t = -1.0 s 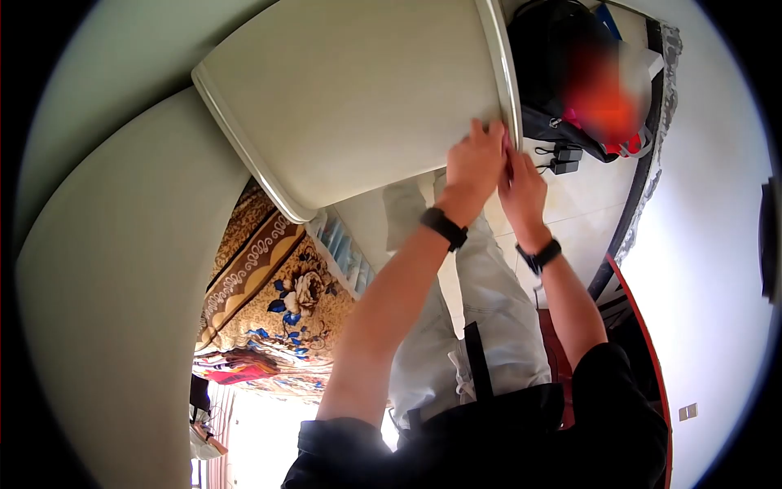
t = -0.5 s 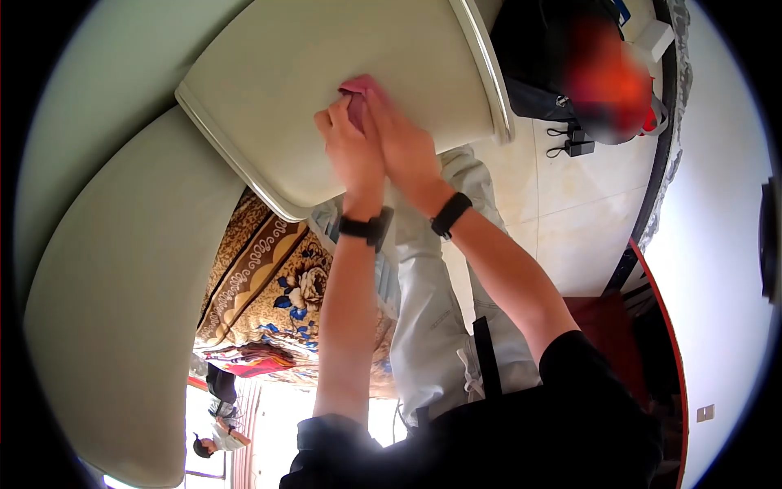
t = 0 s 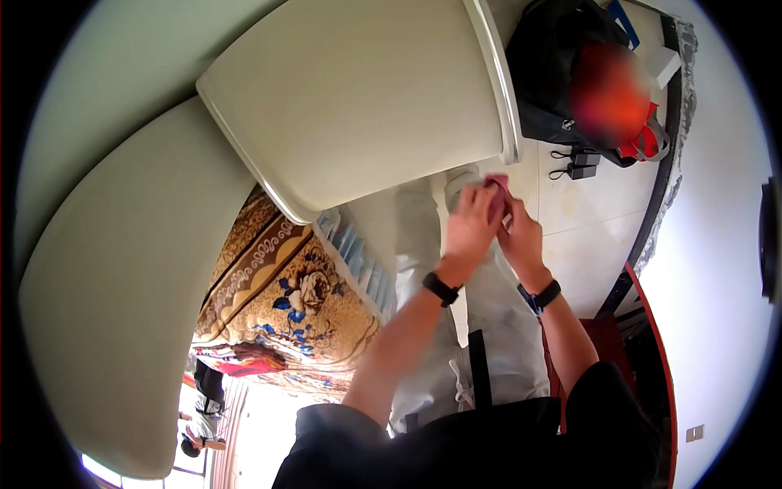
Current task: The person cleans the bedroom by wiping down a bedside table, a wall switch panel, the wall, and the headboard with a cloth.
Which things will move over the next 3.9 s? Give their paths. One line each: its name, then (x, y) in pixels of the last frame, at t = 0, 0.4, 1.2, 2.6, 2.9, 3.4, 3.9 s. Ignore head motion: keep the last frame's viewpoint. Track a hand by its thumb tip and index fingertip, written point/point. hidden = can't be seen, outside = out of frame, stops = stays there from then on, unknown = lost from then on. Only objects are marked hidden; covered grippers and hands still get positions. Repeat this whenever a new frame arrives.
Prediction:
pink cleaning cloth: (496, 196) (448, 20) (465, 475) hidden (156, 482) hidden (147, 478)
left hand: (497, 205)/(494, 188) (450, 30)/(438, 12) (463, 479)/(459, 454) unknown
right hand: (495, 216)/(504, 198) (452, 53)/(452, 27) (479, 487)/(488, 488) unknown

